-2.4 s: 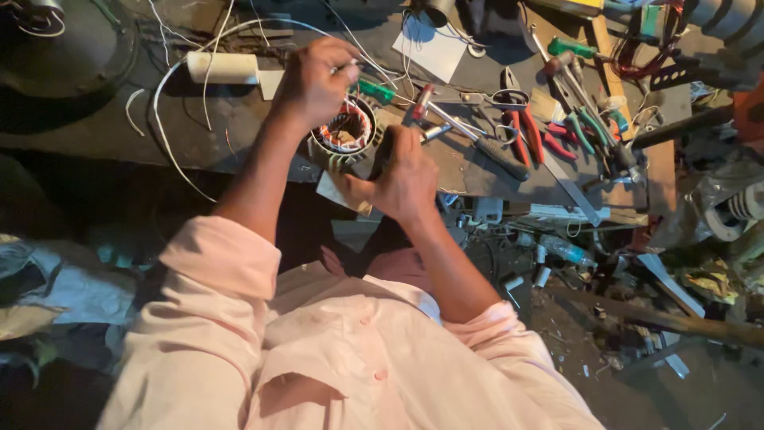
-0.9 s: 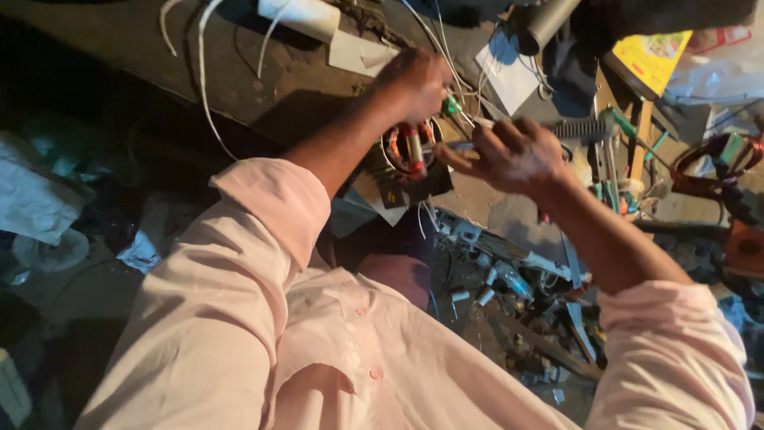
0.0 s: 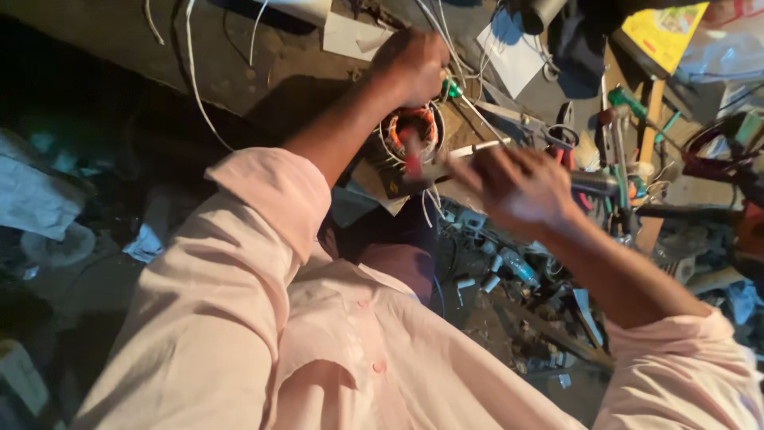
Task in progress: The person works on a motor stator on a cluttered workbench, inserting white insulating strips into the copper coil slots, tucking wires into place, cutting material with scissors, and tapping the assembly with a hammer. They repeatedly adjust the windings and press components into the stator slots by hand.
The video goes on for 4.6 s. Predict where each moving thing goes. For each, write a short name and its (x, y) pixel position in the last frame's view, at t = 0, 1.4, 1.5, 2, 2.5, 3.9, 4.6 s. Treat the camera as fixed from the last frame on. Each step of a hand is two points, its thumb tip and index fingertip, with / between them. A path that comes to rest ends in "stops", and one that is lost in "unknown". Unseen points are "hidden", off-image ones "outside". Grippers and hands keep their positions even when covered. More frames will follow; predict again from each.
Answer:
green finned motor stator with copper coils: (411, 134) (411, 134) (411, 134) (411, 134) (434, 152) (407, 126) (409, 127)
red-tipped mallet with black grip: (507, 171) (504, 139) (504, 140) (513, 148) (519, 169) (499, 157) (499, 157)
long green-handled screwdriver: (476, 115) (476, 115) (476, 115) (476, 115) (476, 115) (548, 103) (509, 75)
left hand: (438, 72)/(440, 67) (445, 72)/(442, 62) (442, 76)/(437, 71) (437, 74)/(433, 69) (433, 125)/(432, 128) (458, 172)/(446, 173) (461, 176)/(451, 174)
right hand: (475, 176)/(440, 151) (480, 153)/(436, 123) (484, 153)/(440, 118) (510, 152)/(495, 106) (496, 166)/(493, 152) (703, 134)/(657, 128) (666, 81)/(601, 82)

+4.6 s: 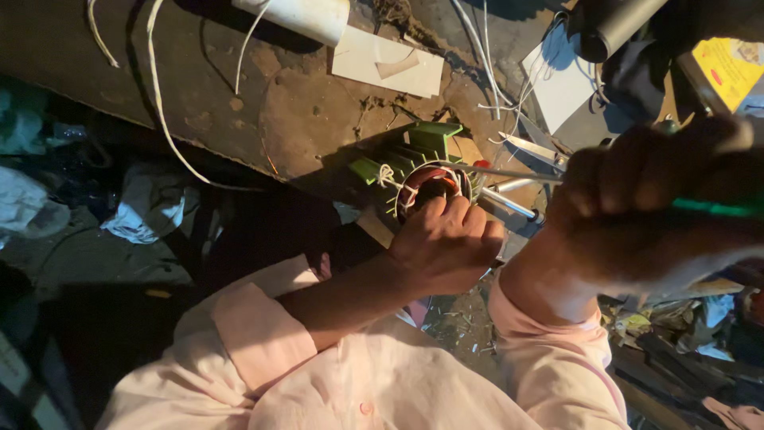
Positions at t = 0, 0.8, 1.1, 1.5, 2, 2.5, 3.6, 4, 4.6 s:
long green-handled screwdriver: (573, 182) (605, 240) (582, 222) (553, 197) (544, 165) (534, 128) (573, 179) (596, 223) (639, 305)
right hand: outside/(688, 208) (761, 346)/(730, 313) (745, 311)/(711, 281) (737, 256)/(703, 234) (736, 168)/(691, 155) (719, 108)/(667, 113) (763, 229)/(697, 204) (755, 61)/(677, 70) (733, 347)/(672, 291)

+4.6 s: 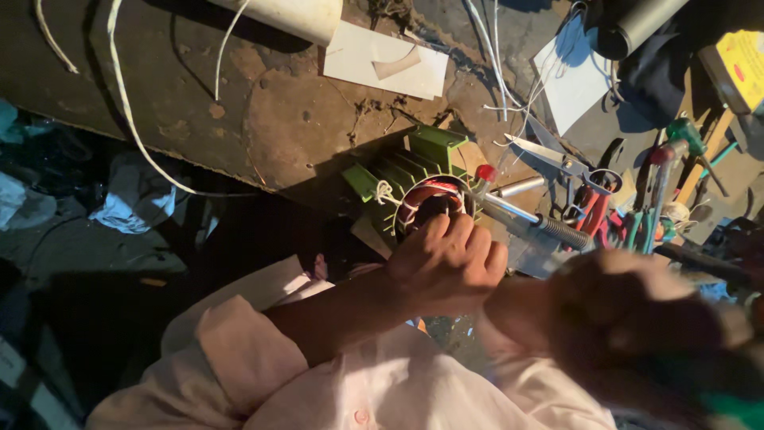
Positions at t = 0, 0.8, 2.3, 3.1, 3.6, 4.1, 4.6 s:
green finned motor stator with copper coils: (432, 203) (429, 198) (458, 287) (458, 287) (458, 287) (458, 287) (436, 223)
long green-handled screwdriver: (657, 364) (565, 246) hidden hidden hidden hidden (562, 182)
white binding thread with thin wire needle: hidden hidden (512, 152) (650, 255) (609, 288) (651, 277) (566, 272)
left hand: (480, 262)/(465, 264) (480, 257)/(465, 259) (498, 155)/(479, 149) (720, 253)/(614, 255) (600, 299)/(582, 284) (384, 74)/(391, 40) (428, 217)/(431, 216)
right hand: (757, 411)/(691, 340) (740, 362)/(690, 287) (527, 174)/(532, 163) (561, 270)/(652, 236) (633, 280)/(630, 288) (676, 264)/(674, 284) (627, 268)/(642, 271)

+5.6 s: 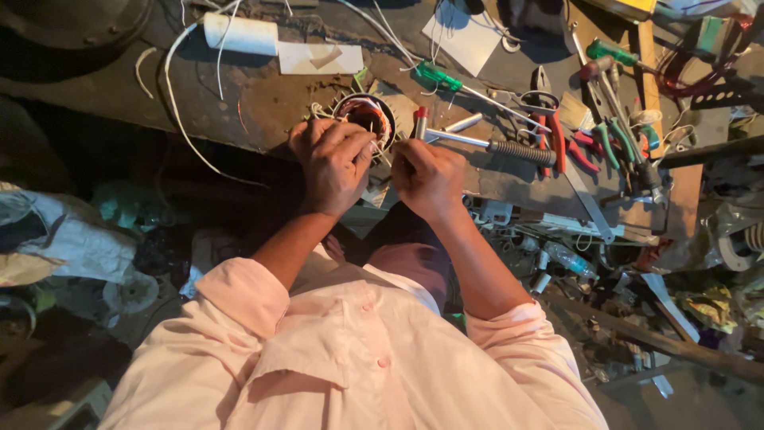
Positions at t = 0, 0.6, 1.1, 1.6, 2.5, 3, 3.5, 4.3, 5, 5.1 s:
white binding thread with thin wire needle: (382, 155) (396, 157) (389, 150) (366, 99) (369, 108) (367, 99) (380, 86) (375, 109) (370, 93) (370, 93)
left hand: (374, 145)/(373, 140) (373, 150)/(373, 145) (375, 152)/(375, 144) (376, 151)/(374, 146) (373, 153)/(374, 143) (374, 147)/(374, 141) (367, 85)/(361, 88) (374, 78)/(365, 89) (373, 77)/(363, 67) (370, 79)/(361, 70)
right hand: (400, 159)/(396, 149) (403, 97)/(402, 93) (395, 94)/(393, 89) (381, 110)/(375, 94) (368, 95)/(367, 91) (372, 83)/(365, 84) (396, 95)/(391, 83) (407, 181)/(403, 177) (371, 92)/(372, 86) (369, 92)/(368, 87)

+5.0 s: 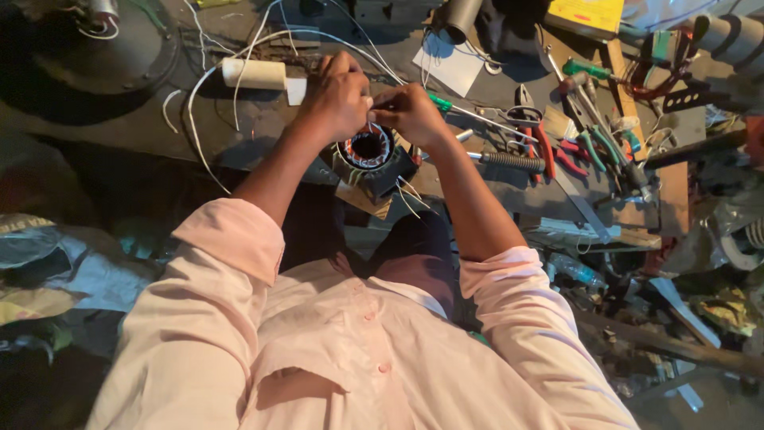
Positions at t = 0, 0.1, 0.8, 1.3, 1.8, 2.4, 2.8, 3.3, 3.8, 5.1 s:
white binding thread with thin wire needle: (370, 117) (370, 117) (367, 118) (366, 115) (367, 123) (365, 115) (364, 113) (366, 131) (369, 150) (372, 85)
left hand: (372, 103)/(362, 94) (369, 104)/(361, 98) (359, 129)/(362, 117) (360, 124)/(359, 125) (360, 124)/(362, 119) (359, 128)/(358, 128) (357, 128)/(361, 126) (362, 124)/(366, 113) (362, 131)/(365, 120) (373, 85)/(366, 87)
right hand: (371, 116)/(371, 111) (368, 116)/(368, 112) (370, 109)/(378, 111) (366, 109)/(373, 112) (365, 112)/(370, 113) (360, 106)/(369, 110) (361, 106)/(370, 110) (369, 152)/(376, 146) (382, 187)/(384, 195) (359, 28)/(363, 49)

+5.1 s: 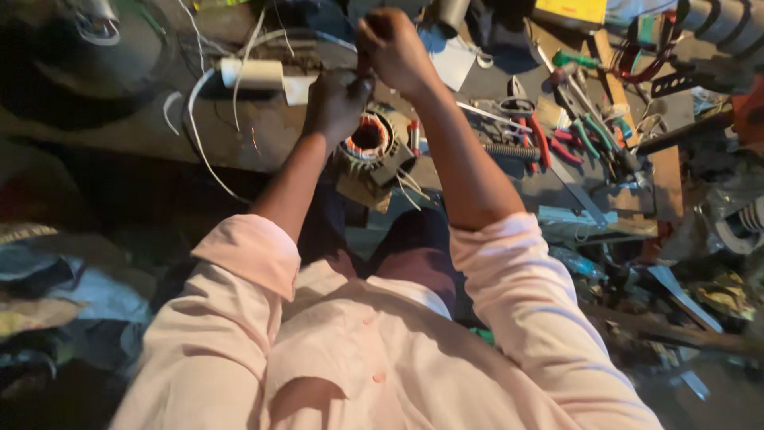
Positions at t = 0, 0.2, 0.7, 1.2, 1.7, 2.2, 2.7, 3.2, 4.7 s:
red-tipped mallet with black grip: (477, 148) (477, 148) (477, 148) (473, 136) (444, 139) (438, 141) (432, 155) (441, 132) (488, 150)
white binding thread with thin wire needle: (368, 81) (360, 101) (366, 115) (375, 118) (391, 133) (399, 135) (403, 133) (402, 134) (381, 76)
left hand: (370, 82)/(362, 85) (360, 76)/(358, 88) (379, 72)/(375, 87) (396, 86)/(392, 87) (401, 107)/(401, 108) (407, 115)/(404, 116) (412, 111)/(407, 111) (411, 114)/(405, 113) (372, 87)/(371, 89)
right hand: (354, 26)/(358, 46) (391, 91)/(398, 97) (390, 185)/(397, 159) (471, 146)/(465, 133) (447, 162)/(420, 124) (444, 156)/(419, 124) (433, 166)/(393, 146) (424, 149)/(379, 139) (393, 100)/(394, 75)

